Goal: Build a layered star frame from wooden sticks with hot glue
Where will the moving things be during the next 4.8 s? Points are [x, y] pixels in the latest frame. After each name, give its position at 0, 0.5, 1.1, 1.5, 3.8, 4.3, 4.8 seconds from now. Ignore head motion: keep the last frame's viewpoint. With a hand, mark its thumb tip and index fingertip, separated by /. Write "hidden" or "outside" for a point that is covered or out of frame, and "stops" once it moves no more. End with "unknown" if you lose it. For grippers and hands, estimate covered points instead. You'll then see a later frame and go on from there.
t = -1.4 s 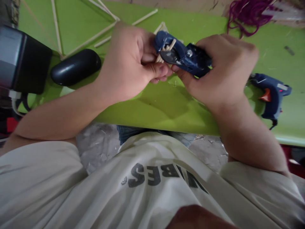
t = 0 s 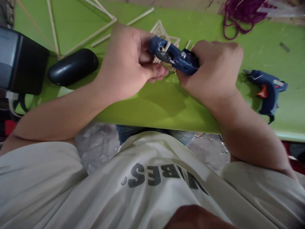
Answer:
blue cutting pliers: [180, 59] [191, 41] [204, 14] [166, 50] hidden outside [208, 25]
small bunch of short wooden sticks: [161, 54] [173, 40] [177, 15] [140, 59] [165, 4] outside outside
left hand: [172, 72]/[171, 68] [176, 60]/[176, 59] [180, 69]/[179, 23] [214, 70]/[192, 55] outside/[163, 27] outside/[148, 13] outside/[141, 25]
right hand: [177, 71]/[186, 65] [170, 54]/[191, 59] [170, 52]/[183, 64] [155, 76]/[159, 72] unknown

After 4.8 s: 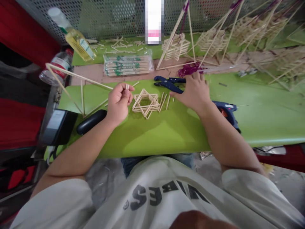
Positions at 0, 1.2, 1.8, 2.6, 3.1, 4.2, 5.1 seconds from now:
small bunch of short wooden sticks: [127, 88] [148, 124] [151, 120] [155, 120] [153, 113] [154, 120] [154, 123]
left hand: [133, 89]/[133, 96] [150, 132]/[156, 106] [158, 130]/[161, 104] [155, 119]/[154, 119] [153, 116]/[153, 115] [158, 122]/[154, 115] [155, 120]/[154, 120]
right hand: [167, 92]/[182, 79] [150, 124]/[154, 122] [154, 123]/[152, 128] [157, 115]/[155, 118] [154, 114]/[150, 111] [152, 119]/[161, 112] [158, 122]/[157, 116]

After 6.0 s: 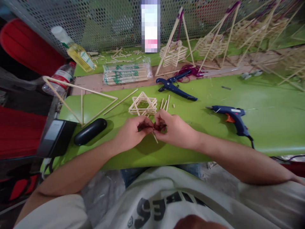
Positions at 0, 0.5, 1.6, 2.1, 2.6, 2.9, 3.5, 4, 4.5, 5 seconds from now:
small bunch of short wooden sticks: [155, 134] [154, 137] [154, 118] [153, 117] [154, 115] [154, 117] [155, 119] [155, 119] [158, 117] [150, 136]
left hand: [157, 130]/[153, 128] [155, 135]/[152, 131] [149, 117]/[145, 116] [150, 117]/[144, 117] [149, 117]/[143, 117] [149, 120]/[144, 120] [151, 121]/[146, 121] [151, 122]/[145, 120] [153, 133]/[151, 122] [161, 142]/[156, 143]
right hand: [156, 132]/[157, 125] [158, 135]/[155, 128] [154, 118]/[159, 110] [157, 113]/[160, 108] [156, 113]/[160, 110] [156, 113]/[160, 111] [161, 114]/[160, 115] [162, 115]/[161, 116] [164, 113]/[166, 116] [155, 133]/[155, 138]

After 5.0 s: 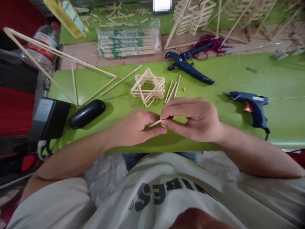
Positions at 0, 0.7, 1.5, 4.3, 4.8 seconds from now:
small bunch of short wooden sticks: [156, 123] [158, 122] [158, 126] [154, 109] [154, 110]
short wooden stick: hidden hidden hidden [196, 167] [181, 124]
left hand: [168, 130]/[161, 131] [169, 125]/[163, 125] [165, 129]/[162, 128] [163, 106]/[159, 114] [161, 107]/[160, 116]
right hand: [163, 121]/[164, 127] [163, 121]/[161, 126] [162, 124]/[162, 127] [197, 154]/[195, 161] [206, 121]/[206, 115]

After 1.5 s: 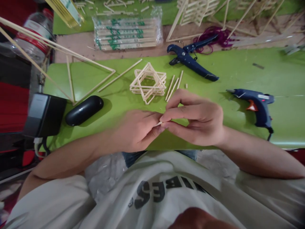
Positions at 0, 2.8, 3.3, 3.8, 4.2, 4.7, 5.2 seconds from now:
small bunch of short wooden sticks: [159, 124] [155, 107] [154, 107] [162, 115] [156, 114] [157, 118] [157, 117]
short wooden stick: hidden [197, 167] [182, 122] stops
left hand: [166, 127]/[162, 127] [164, 104]/[160, 112] [162, 104]/[161, 114] [168, 121]/[167, 123] [166, 119]/[167, 120] [165, 120]/[162, 124] [160, 119]/[162, 124]
right hand: [163, 123]/[162, 127] [198, 153]/[195, 160] [208, 119]/[209, 114] [164, 117]/[159, 121] [158, 115]/[157, 117] [161, 118]/[158, 122] [161, 118]/[157, 123]

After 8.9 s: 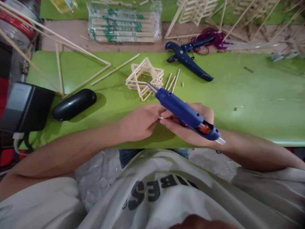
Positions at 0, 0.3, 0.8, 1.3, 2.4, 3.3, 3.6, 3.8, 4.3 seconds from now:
blue hot glue gun: [186, 114] [185, 111] [189, 110] [191, 98] [203, 89] [193, 97] [191, 96] [192, 99] [190, 100]
small bunch of short wooden sticks: [161, 118] [160, 116] [162, 114] [163, 109] [172, 110] [174, 115] stops
short wooden stick: [177, 120] [177, 120] [177, 120] [177, 120] [177, 120] [183, 121] [183, 119] stops
left hand: [159, 119]/[174, 117] [162, 117]/[167, 118] [167, 118]/[166, 121] [174, 115]/[166, 121] [158, 121]/[164, 112] [170, 123]/[165, 122] [167, 119]/[162, 121] stops
right hand: [159, 121]/[166, 123] [159, 120]/[164, 118] [162, 115]/[166, 113] [162, 109]/[166, 108] [177, 106]/[180, 103] [179, 113]/[179, 110] [177, 113]/[180, 110] [176, 119]/[188, 114] [179, 115]/[201, 116]

